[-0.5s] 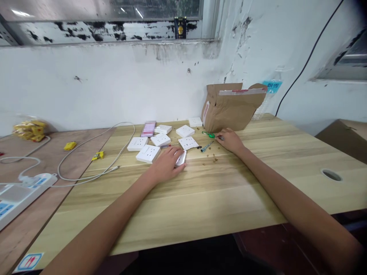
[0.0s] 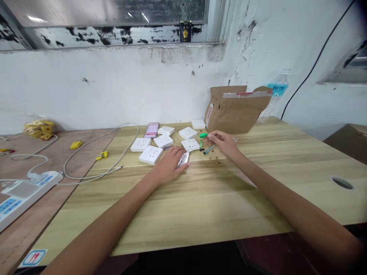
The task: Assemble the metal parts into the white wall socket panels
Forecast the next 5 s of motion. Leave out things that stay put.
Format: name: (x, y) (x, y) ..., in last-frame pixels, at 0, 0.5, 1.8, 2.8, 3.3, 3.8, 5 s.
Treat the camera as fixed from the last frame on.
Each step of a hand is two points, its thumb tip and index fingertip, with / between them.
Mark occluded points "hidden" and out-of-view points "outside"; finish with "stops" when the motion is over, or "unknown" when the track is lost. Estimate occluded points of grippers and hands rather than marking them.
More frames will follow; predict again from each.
green-handled screwdriver: (204, 136) (184, 151) (181, 153) (175, 146) (169, 143) (168, 142) (165, 141)
left hand: (189, 163)/(190, 153) (188, 153)/(190, 149) (188, 155)/(187, 154) (182, 147)/(180, 142) (174, 143)/(176, 140) (174, 143)/(175, 140) (171, 142)/(172, 140)
right hand: (208, 135)/(207, 138) (194, 153)/(189, 155) (194, 156)/(192, 156) (192, 163)/(186, 159) (195, 166)/(185, 161) (196, 165)/(185, 158) (199, 162)/(188, 155)

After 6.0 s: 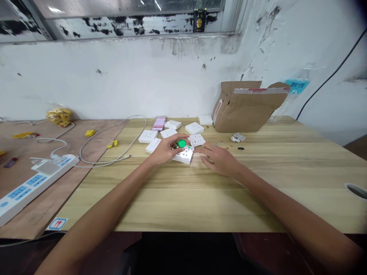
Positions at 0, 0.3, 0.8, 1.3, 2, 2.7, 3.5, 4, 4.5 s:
green-handled screwdriver: (182, 144) (183, 145) (173, 136) (165, 133) (189, 149) (194, 155) (221, 135) stops
left hand: (187, 149)/(190, 137) (187, 149)/(190, 145) (177, 139)/(176, 134) (168, 135)/(168, 130) (191, 153)/(194, 146) (196, 158)/(198, 153) (189, 153)/(193, 152) (189, 157)/(192, 153) (184, 164)/(192, 152)
right hand: (204, 157)/(194, 153) (205, 155)/(199, 153) (212, 149)/(217, 160) (217, 139)/(216, 149) (202, 155)/(201, 156) (203, 157)/(198, 159) (222, 135)/(222, 133) (231, 128)/(231, 128) (219, 147)/(213, 147)

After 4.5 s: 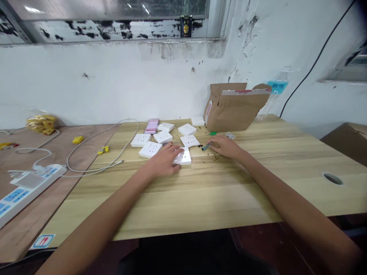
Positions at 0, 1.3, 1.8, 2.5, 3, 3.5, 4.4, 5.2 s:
clear blue screwdriver: (206, 147) hidden hidden hidden hidden hidden (206, 139) (166, 138)
white wall socket panel: (182, 157) (184, 157) (183, 156) (182, 156) (190, 154) (193, 157) (196, 161) (194, 143)
left hand: (179, 165)/(186, 152) (188, 158)/(191, 154) (188, 156)/(189, 155) (183, 164)/(182, 149) (185, 150)/(184, 155) (182, 141)/(185, 142) (204, 140)/(205, 140) (169, 135)/(167, 135)
right hand: (211, 146)/(207, 146) (197, 155)/(196, 157) (194, 157)/(193, 157) (203, 154)/(201, 153) (191, 158)/(188, 152) (195, 157)/(193, 150) (194, 163)/(192, 155) (195, 151)/(200, 144)

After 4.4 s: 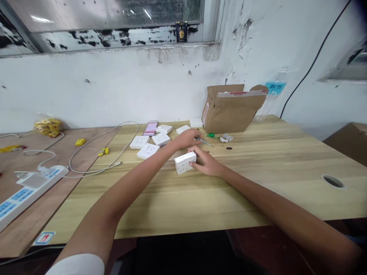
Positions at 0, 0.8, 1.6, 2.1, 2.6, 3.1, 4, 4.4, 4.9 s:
clear blue screwdriver: (202, 141) (161, 140) (156, 144) (161, 141) (167, 138) (173, 144) (172, 145) (174, 147) (176, 147)
white wall socket panel: (186, 163) (190, 144) (182, 159) (180, 164) (177, 166) (178, 169) stops
left hand: (200, 142)/(202, 142) (164, 137)/(162, 137) (158, 135)/(158, 139) (176, 129)/(178, 144) (168, 123)/(167, 141) (178, 129)/(170, 147) (178, 129)/(171, 148) (181, 132)/(174, 150) (184, 133)/(176, 151)
right hand: (189, 164)/(188, 156) (189, 153)/(195, 145) (181, 167)/(185, 157) (178, 170)/(171, 155) (175, 176)/(171, 151) (168, 186)/(171, 154) stops

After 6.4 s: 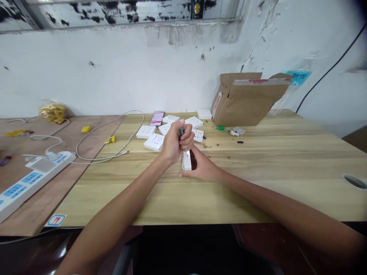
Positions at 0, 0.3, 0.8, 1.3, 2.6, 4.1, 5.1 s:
clear blue screwdriver: (182, 134) (184, 136) (190, 140) hidden (182, 141) stops
white wall socket panel: (186, 161) (187, 162) (187, 163) (190, 157) (193, 157) (192, 159) (191, 160)
white socket cover: hidden hidden hidden hidden (200, 147) (217, 140) (217, 140)
left hand: (189, 117)/(180, 138) (192, 121)/(183, 141) (203, 127)/(191, 144) (179, 122)/(181, 135) (189, 141)/(195, 146) (191, 161)/(196, 151) (184, 156)/(183, 158)
right hand: (178, 176)/(180, 145) (178, 176)/(180, 147) (178, 176)/(180, 148) (181, 174)/(186, 149) (190, 158)/(195, 141) (198, 160)/(191, 147) (196, 162)/(192, 153)

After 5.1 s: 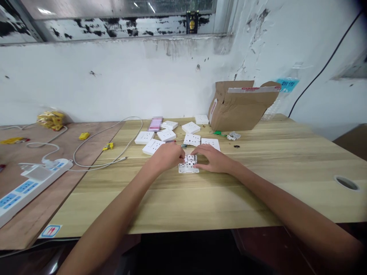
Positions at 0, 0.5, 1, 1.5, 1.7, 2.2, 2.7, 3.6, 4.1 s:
clear blue screwdriver: (180, 146) (180, 146) (180, 146) (180, 146) (180, 146) (173, 139) (181, 143) (180, 151) (180, 151)
left hand: (182, 160)/(181, 163) (182, 150)/(182, 154) (187, 170)/(190, 157) (174, 148)/(183, 143) (169, 144)/(173, 143) (173, 144)/(172, 144) (184, 148)/(181, 151) (173, 143)/(175, 143) (175, 132)/(172, 133)
right hand: (194, 167)/(190, 158) (193, 165)/(190, 157) (190, 166)/(192, 169) (192, 167)/(187, 156) stops

